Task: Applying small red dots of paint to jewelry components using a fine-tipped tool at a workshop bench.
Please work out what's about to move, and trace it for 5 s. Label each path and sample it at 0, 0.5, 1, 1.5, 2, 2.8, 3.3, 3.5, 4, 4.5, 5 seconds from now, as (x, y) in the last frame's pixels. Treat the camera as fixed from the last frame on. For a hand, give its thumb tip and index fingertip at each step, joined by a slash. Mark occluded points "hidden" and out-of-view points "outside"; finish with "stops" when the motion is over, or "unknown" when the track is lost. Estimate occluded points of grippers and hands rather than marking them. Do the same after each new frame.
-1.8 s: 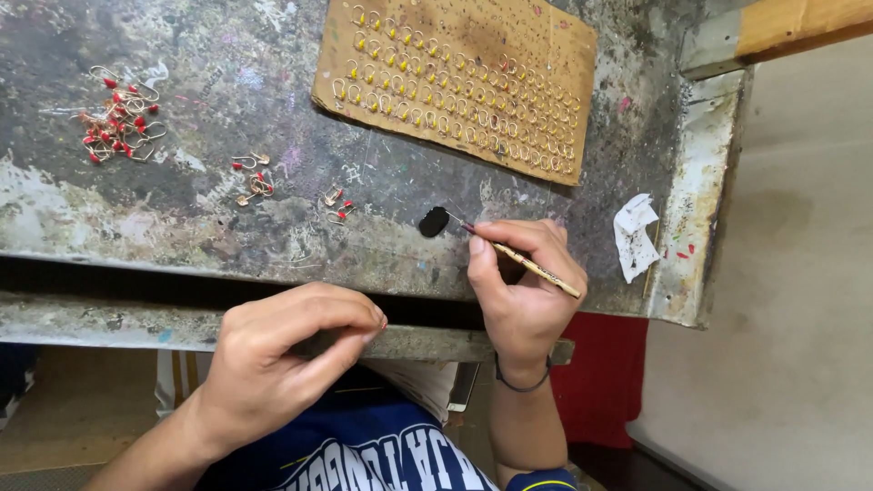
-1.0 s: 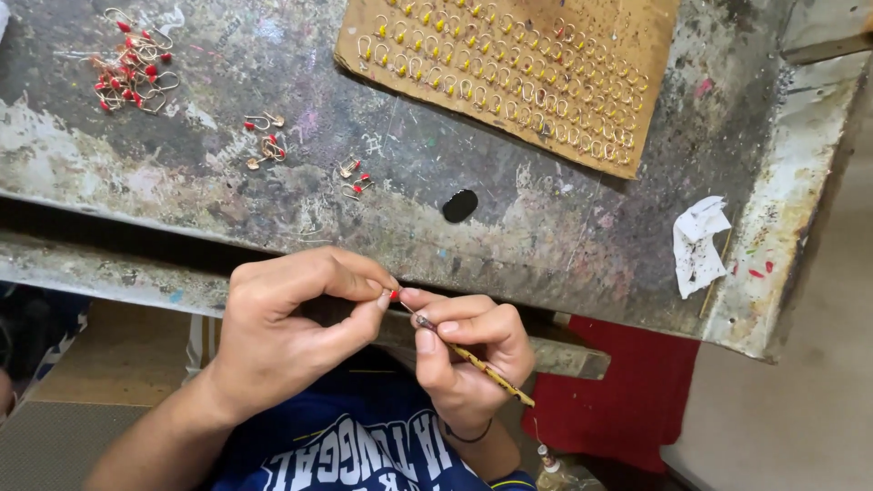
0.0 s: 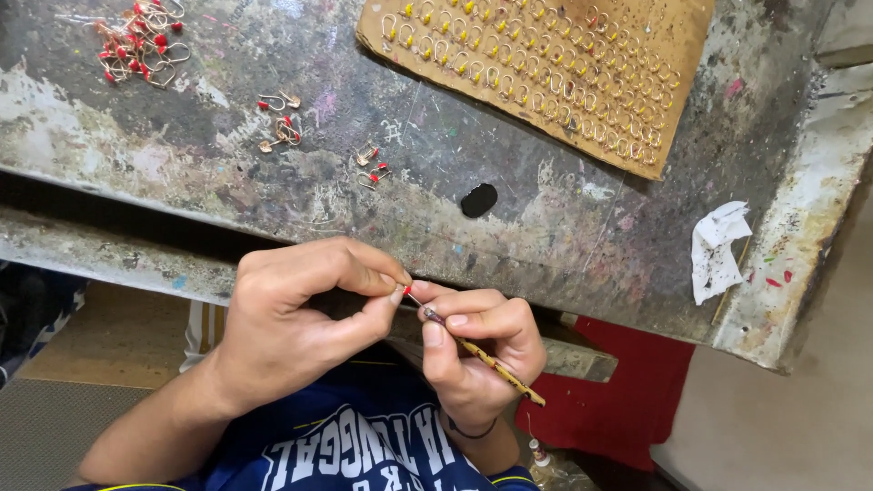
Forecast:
fine-tipped paint tool with yellow patterned handle: (483, 356) (481, 358) (503, 358) (572, 269) (576, 281) (489, 352) stops
right hand: (431, 322)/(458, 331) (429, 323)/(455, 331) (465, 319)/(490, 326) (531, 233)/(534, 229) (529, 250)/(536, 249) (431, 326)/(459, 329) stops

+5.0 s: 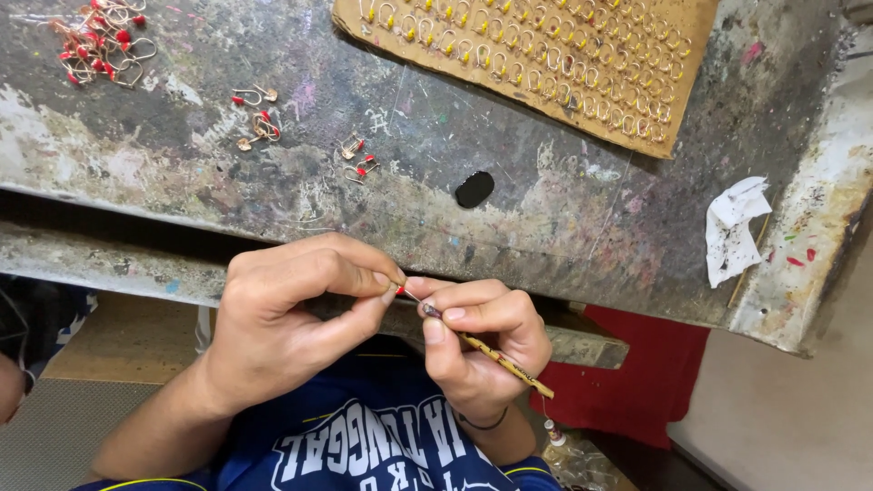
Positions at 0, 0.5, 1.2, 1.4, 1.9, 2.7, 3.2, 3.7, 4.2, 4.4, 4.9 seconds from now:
fine-tipped paint tool with yellow patterned handle: (486, 349) (485, 350) (529, 358) (592, 283) (573, 243) (475, 359) stops
gold earring hook with red head: (400, 289) (399, 290) (396, 290) (392, 290) (382, 296) stops
left hand: (395, 293)/(383, 298) (396, 293)/(382, 299) (388, 288)/(383, 297) (379, 285)/(381, 299) (375, 295)/(368, 304) stops
right hand: (431, 318)/(454, 324) (429, 321)/(454, 324) (484, 311)/(509, 317) (540, 245)/(550, 245) (526, 207)/(527, 207) (421, 331)/(447, 338) (417, 330)/(443, 333) stops

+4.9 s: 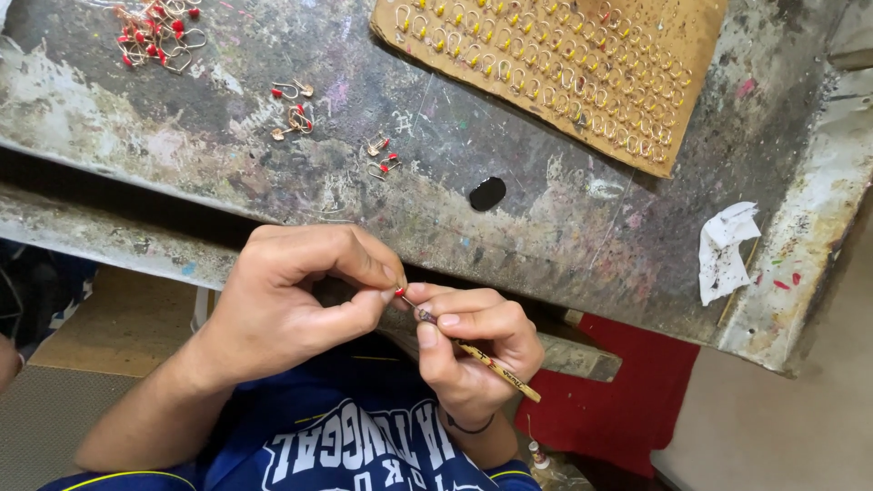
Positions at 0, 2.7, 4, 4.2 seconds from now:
fine-tipped paint tool with yellow patterned handle: (476, 353) (715, 386) (677, 378) (679, 377)
gold earring hook with red head: (398, 292) outside outside outside
left hand: (389, 287)/(384, 296) (629, 2)/(606, 11) (384, 146)/(371, 145) (381, 150)/(365, 157)
right hand: (424, 325)/(449, 329) (705, 338)/(710, 347) (660, 338)/(666, 339) (662, 338)/(667, 341)

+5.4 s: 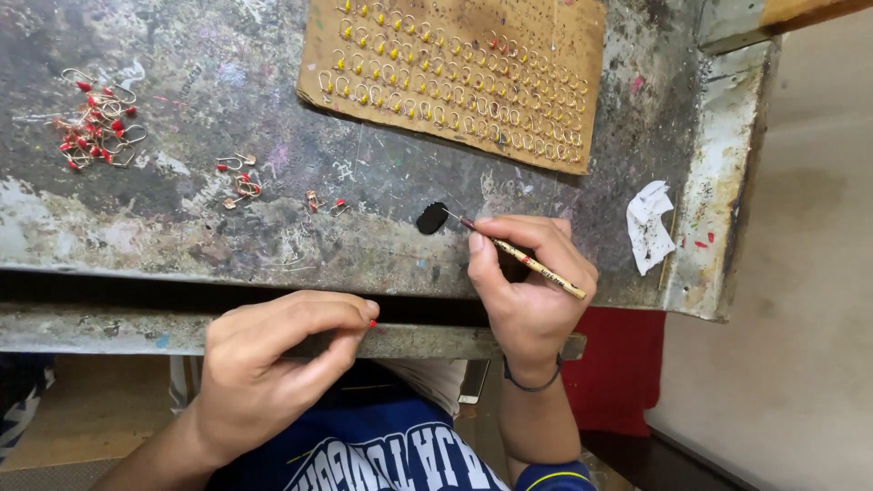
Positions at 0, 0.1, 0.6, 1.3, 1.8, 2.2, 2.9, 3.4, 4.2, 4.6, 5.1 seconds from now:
fine-tipped paint tool with yellow patterned handle: (521, 256) (522, 255) (538, 366) (461, 359) (460, 358) (459, 358) (457, 359) (474, 358) (515, 260) (493, 362) (464, 356)
right hand: (481, 230)/(482, 230) (481, 230)/(483, 230) (486, 326)/(494, 318) (409, 333)/(433, 339) (405, 332)/(430, 338) (404, 332)/(428, 335) (402, 332)/(427, 337) (426, 333)/(450, 333) (474, 235)/(475, 230) (448, 332)/(465, 330) (408, 330)/(431, 337)

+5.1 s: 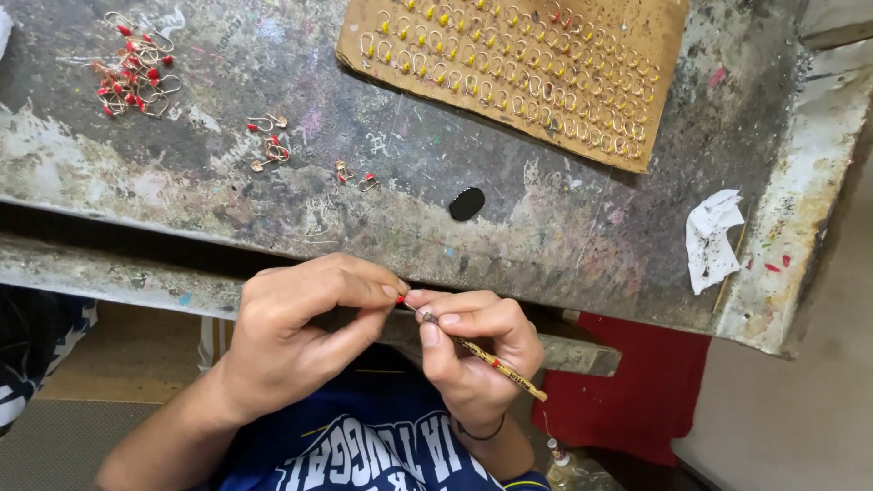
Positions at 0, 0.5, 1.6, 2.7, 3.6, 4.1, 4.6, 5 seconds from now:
fine-tipped paint tool with yellow patterned handle: (483, 355) (482, 353) (531, 359) (565, 280) (465, 365) stops
gold earring hook with red head: (400, 299) (401, 297) (397, 299) (386, 309) (384, 314) stops
left hand: (388, 302)/(389, 308) (390, 300)/(391, 307) (388, 303)/(387, 308) (374, 306)/(375, 314) (369, 311)/(367, 322) stops
right hand: (427, 320)/(450, 330) (424, 317)/(447, 327) (480, 308)/(500, 312) (516, 250)/(527, 252) (415, 339)/(437, 343) stops

